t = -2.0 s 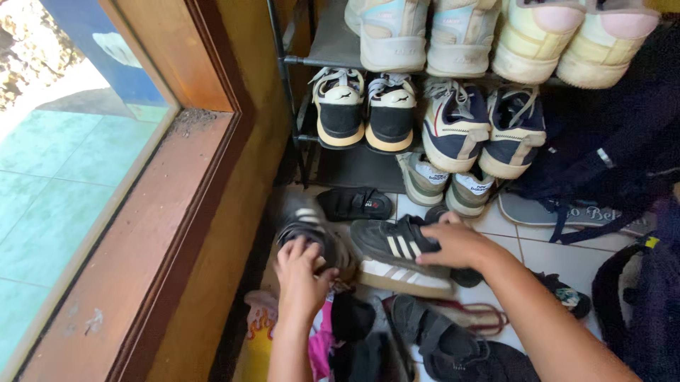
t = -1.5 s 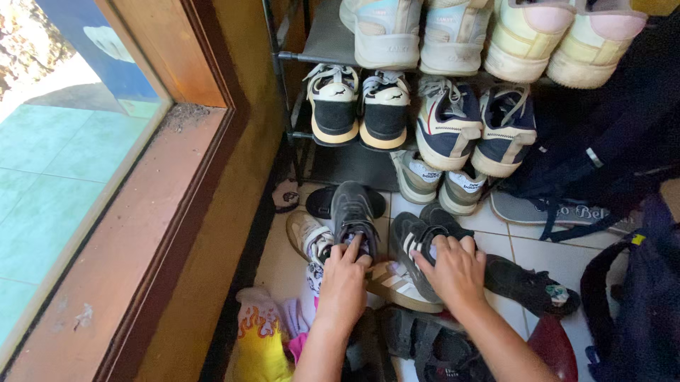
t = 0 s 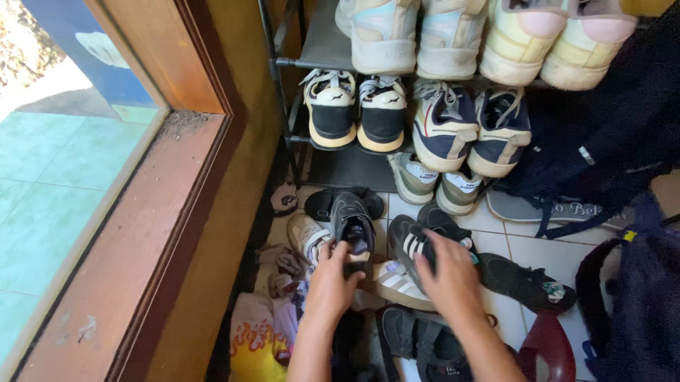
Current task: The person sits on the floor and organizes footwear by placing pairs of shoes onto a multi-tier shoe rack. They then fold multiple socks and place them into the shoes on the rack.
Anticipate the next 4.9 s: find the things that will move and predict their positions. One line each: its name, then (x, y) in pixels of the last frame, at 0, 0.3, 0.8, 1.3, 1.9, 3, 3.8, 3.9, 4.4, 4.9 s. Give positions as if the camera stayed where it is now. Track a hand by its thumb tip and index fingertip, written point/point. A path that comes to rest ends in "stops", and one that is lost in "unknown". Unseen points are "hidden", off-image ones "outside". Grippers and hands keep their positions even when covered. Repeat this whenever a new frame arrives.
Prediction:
black sneaker with white stripes: (353, 226) (378, 226) (395, 272) (407, 253) (405, 250) outside outside outside outside outside
black sneaker with white stripes: (414, 250) (430, 263) (436, 205) (362, 246) (366, 252) outside outside outside outside outside
left hand: (359, 277)/(348, 248) (358, 283)/(365, 256) (411, 302)/(385, 256) (349, 289)/(328, 230) (372, 311)/(352, 231) outside outside outside (454, 101)/(455, 32) (339, 305)/(341, 295)
right hand: (419, 257)/(430, 234) (443, 295)/(451, 279) (423, 251)/(438, 231) (363, 293)/(365, 273) (379, 316)/(374, 281) outside outside outside (621, 112)/(669, 53) (406, 312)/(411, 282)

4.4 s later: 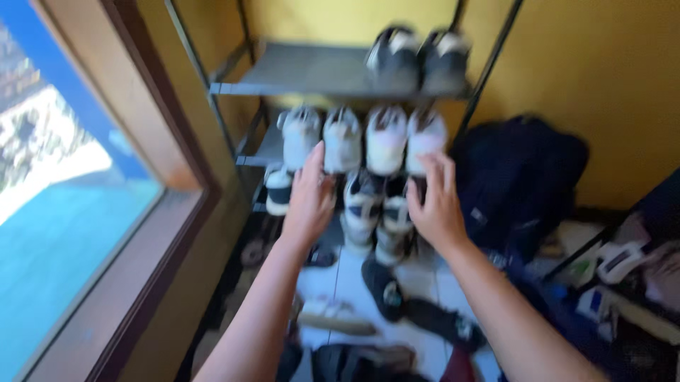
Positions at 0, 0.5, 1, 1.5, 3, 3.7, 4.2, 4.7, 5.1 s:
white sneaker with tan sole: (271, 287) (271, 287) (277, 288) (279, 295) (280, 297) (287, 249) (281, 63) (301, 58) (294, 56)
white sneaker with tan sole: (335, 315) (323, 313) (330, 329) (337, 302) (323, 298) (343, 231) (329, 49) stops
left hand: (326, 180)/(319, 146) (278, 327)/(282, 319) (286, 310)/(284, 295) (291, 312)/(284, 307) (298, 330)/(295, 321) (270, 295)/(280, 266) (276, 101)/(280, 66) (299, 71)/(292, 43) (286, 83)/(293, 44)
right hand: (413, 187)/(421, 157) (332, 334)/(338, 310) (325, 341)/(326, 321) (334, 327)/(348, 329) (314, 339)/(320, 330) (359, 281)/(366, 264) (333, 82)/(351, 50) (313, 74)/(331, 39) (318, 70)/(336, 24)

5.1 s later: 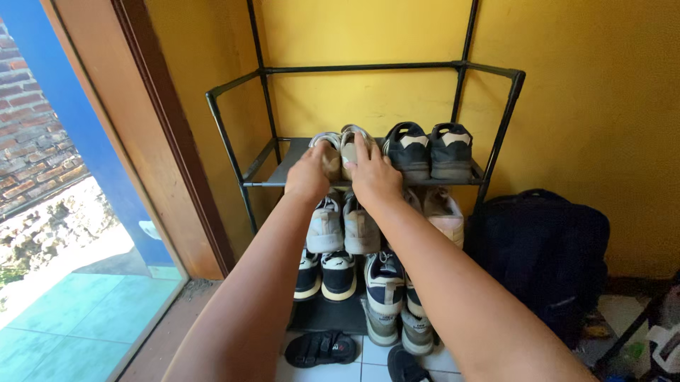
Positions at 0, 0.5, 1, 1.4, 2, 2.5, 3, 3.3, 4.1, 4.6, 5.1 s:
black strap sandal: (321, 349) (321, 349) (321, 349) (321, 349) (321, 349) (321, 349) (321, 349) (321, 349) (305, 334) (316, 344) (308, 346)
black strap sandal: outside outside outside outside outside outside outside outside hidden hidden (296, 339)
dark gray strap sandal: outside outside outside outside (324, 367) (287, 369) (287, 369) (287, 369) (287, 369) hidden hidden
dark gray strap sandal: outside outside outside outside outside outside outside outside (297, 378) (293, 379) outside
left hand: (319, 175)/(326, 145) (326, 313)/(310, 282) outside outside outside outside outside outside (273, 381)/(242, 367) (281, 362)/(270, 341) (292, 369)/(287, 349)
right hand: (347, 165)/(361, 131) (431, 341)/(435, 319) outside outside outside outside outside outside (315, 328)/(303, 317) (328, 364)/(339, 332) (310, 364)/(320, 360)

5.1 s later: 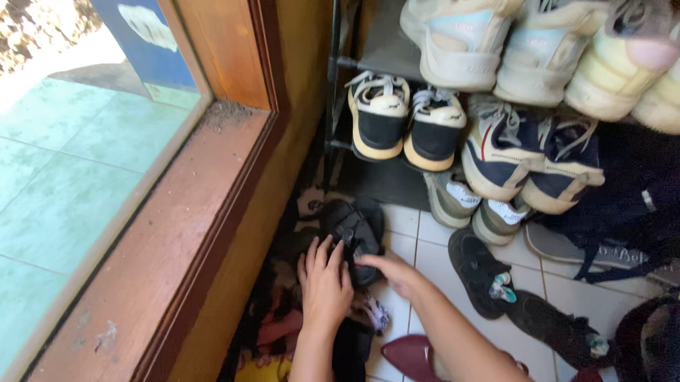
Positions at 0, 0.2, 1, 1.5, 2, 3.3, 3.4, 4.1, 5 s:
black strap sandal: (356, 236) (363, 242) (386, 78) (380, 76) (378, 59) (363, 50) stops
black strap sandal: (348, 229) (356, 238) (417, 54) (383, 46) (384, 26) (369, 17) stops
teal patterned sock: (598, 346) hidden hidden hidden hidden hidden hidden (590, 352) (612, 338)
teal patterned sock: (501, 288) (501, 288) (501, 288) (501, 288) (501, 288) (501, 288) (501, 288) (501, 288) (452, 316)
left hand: (344, 266)/(338, 241) (343, 260)/(331, 231) (303, 254)/(279, 218) (300, 247)/(282, 215) (314, 244)/(288, 206) (393, 219)/(369, 147) (420, 283)/(397, 217) outside/(530, 370) (447, 327)/(437, 322)
right hand: (359, 258)/(365, 251) (371, 266)/(380, 257) (433, 84)/(399, 89) (401, 24)/(403, 65) (347, 84)/(381, 38) (428, 243)/(438, 193) (490, 313)/(497, 287) (605, 379)/(623, 359) outside/(670, 379)

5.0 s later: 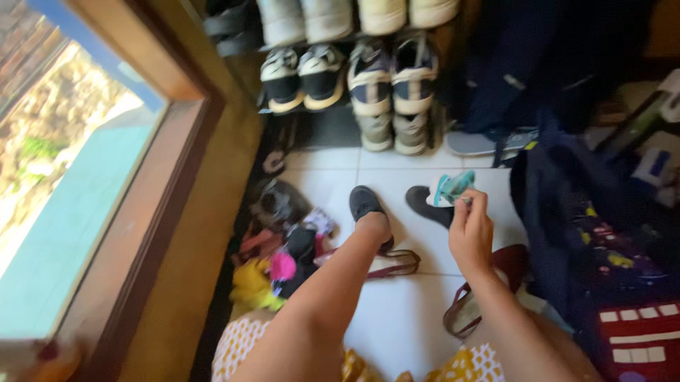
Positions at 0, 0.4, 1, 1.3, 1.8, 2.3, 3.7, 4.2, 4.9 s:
small black shoe: (369, 212) (369, 212) (369, 212) (369, 212) (360, 233) (377, 237) outside outside outside
small black shoe: (430, 205) (430, 205) (430, 205) (430, 205) (438, 217) (412, 229) outside outside outside
teal patterned sock: (452, 189) (400, 209) (230, 290) stops
teal patterned sock: (359, 212) (336, 221) (237, 276) stops
left hand: (386, 231)/(381, 230) (342, 221)/(338, 224) (299, 270)/(290, 265) (370, 301)/(368, 281) (376, 262)/(365, 244) (380, 273)/(382, 259) (187, 91)/(158, 21) outside outside
right hand: (459, 202)/(464, 197) (397, 225)/(406, 218) (405, 295)/(411, 275) (397, 312)/(393, 289) (452, 246)/(463, 224) (402, 265)/(402, 252) (211, 48)/(186, 6) outside outside

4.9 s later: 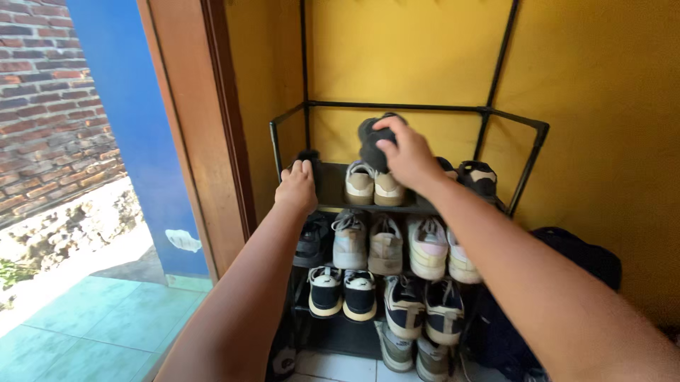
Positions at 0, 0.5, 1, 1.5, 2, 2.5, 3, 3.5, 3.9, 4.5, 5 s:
small black shoe: (307, 170) (293, 162) (295, 163) (292, 161) (292, 161) (292, 161) (292, 161) (292, 161) hidden hidden hidden
small black shoe: (379, 141) (325, 165) (322, 173) (324, 166) (324, 166) (324, 166) (324, 166) (324, 166) hidden hidden hidden
left hand: (309, 196)/(305, 168) (303, 189)/(299, 165) (305, 197)/(293, 166) (304, 197)/(295, 153) outside outside outside outside outside outside outside
right hand: (378, 141)/(378, 125) (318, 173)/(311, 156) (324, 195)/(328, 153) (344, 220)/(357, 181) outside outside outside outside outside outside outside

